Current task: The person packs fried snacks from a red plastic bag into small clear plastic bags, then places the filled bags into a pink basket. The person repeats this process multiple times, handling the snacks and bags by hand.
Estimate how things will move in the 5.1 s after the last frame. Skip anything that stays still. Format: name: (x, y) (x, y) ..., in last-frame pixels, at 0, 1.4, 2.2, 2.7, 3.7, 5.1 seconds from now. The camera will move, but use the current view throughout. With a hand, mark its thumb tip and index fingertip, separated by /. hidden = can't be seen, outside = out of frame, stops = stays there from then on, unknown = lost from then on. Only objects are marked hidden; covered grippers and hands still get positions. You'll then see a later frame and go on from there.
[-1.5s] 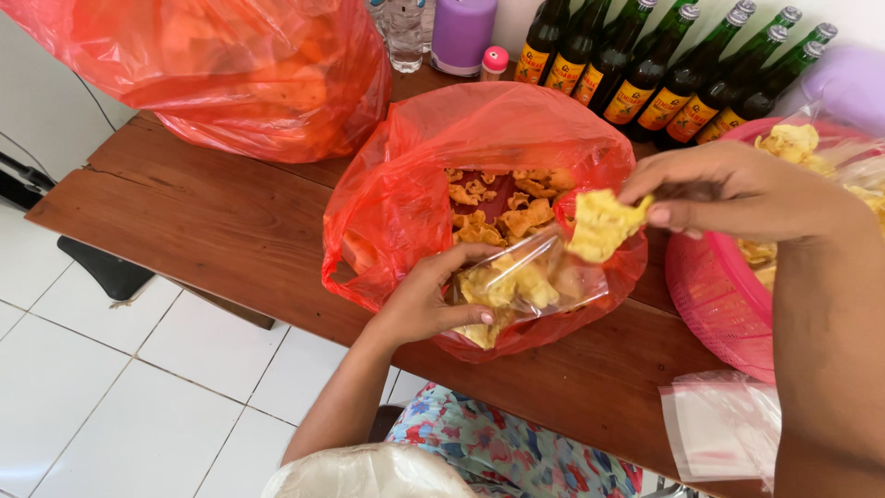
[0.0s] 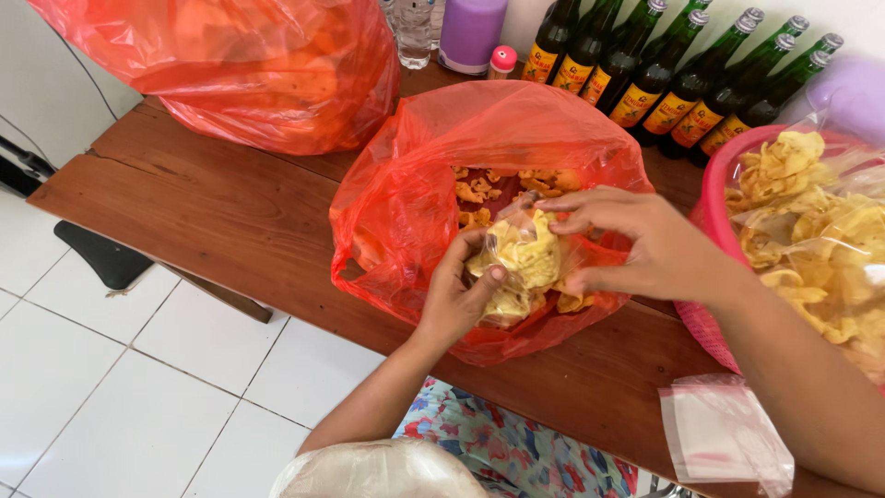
small clear plastic bag of fried snacks: (516, 270) (530, 317) (565, 306) (569, 284) (558, 348) outside
yellow fried snack piece: (527, 246) (556, 306) (593, 324) (595, 281) (575, 358) hidden
left hand: (509, 272)/(499, 235) (547, 255)/(549, 233) (541, 320)/(541, 264) (536, 289)/(538, 260) (533, 366)/(537, 320) outside
right hand: (578, 263)/(573, 241) (588, 302)/(573, 270) (629, 328)/(608, 324) (622, 259)/(604, 249) (624, 338)/(624, 333) outside

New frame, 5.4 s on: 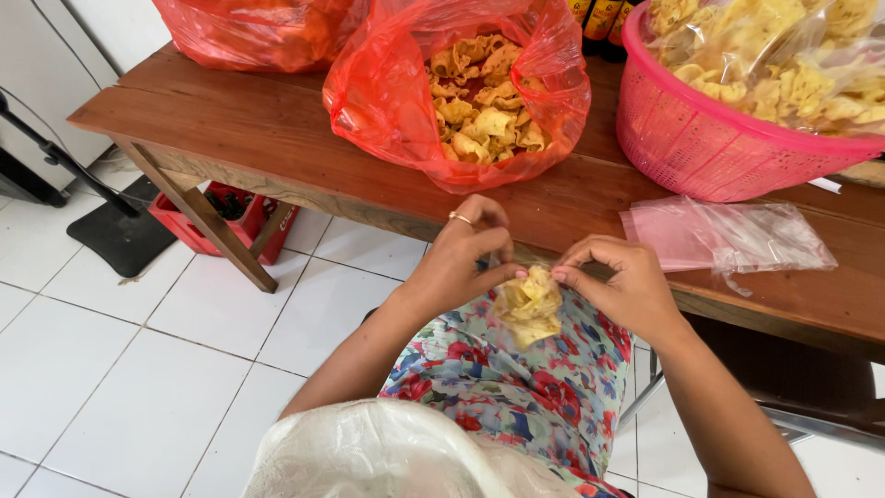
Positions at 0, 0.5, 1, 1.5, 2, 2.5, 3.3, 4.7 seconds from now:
small clear plastic bag of fried snacks: (530, 302) (541, 296) (474, 277) (561, 224) outside (824, 10) outside outside
small empty clear plastic bag: hidden hidden hidden hidden hidden hidden (636, 228) (602, 226)
left hand: (520, 274)/(498, 260) (527, 259)/(540, 253) (440, 193)/(442, 229) (534, 176)/(559, 184) (566, 174)/(585, 182) (549, 198)/(564, 203) (552, 214)/(564, 218) (596, 210)/(583, 212)
right hand: (560, 273)/(566, 270) (552, 261)/(573, 238) (510, 337)/(523, 260) (548, 262)/(580, 208) (878, 106)/outside (819, 93)/(870, 34) (608, 266)/(615, 247) (612, 226)/(605, 228)

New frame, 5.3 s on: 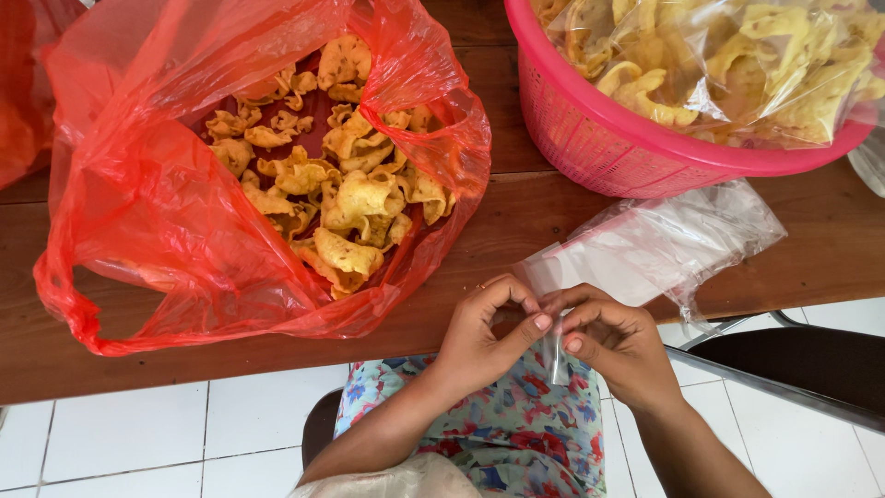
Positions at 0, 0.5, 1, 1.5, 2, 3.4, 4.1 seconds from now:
small empty clear plastic bag: (556, 343) (553, 347) (540, 322) (486, 356) (488, 352) (404, 344) (372, 358)
left hand: (545, 319)/(531, 317) (551, 330)/(535, 320) (494, 326)/(493, 316) (465, 347)/(496, 308) (467, 355)/(493, 315) (401, 396)/(398, 312) (392, 430)/(374, 284)
right hand: (568, 342)/(561, 334) (556, 346)/(555, 340) (581, 313)/(590, 321) (541, 366)/(511, 343) (510, 381)/(510, 356) (396, 76)/(384, 47) (370, 34)/(362, 17)

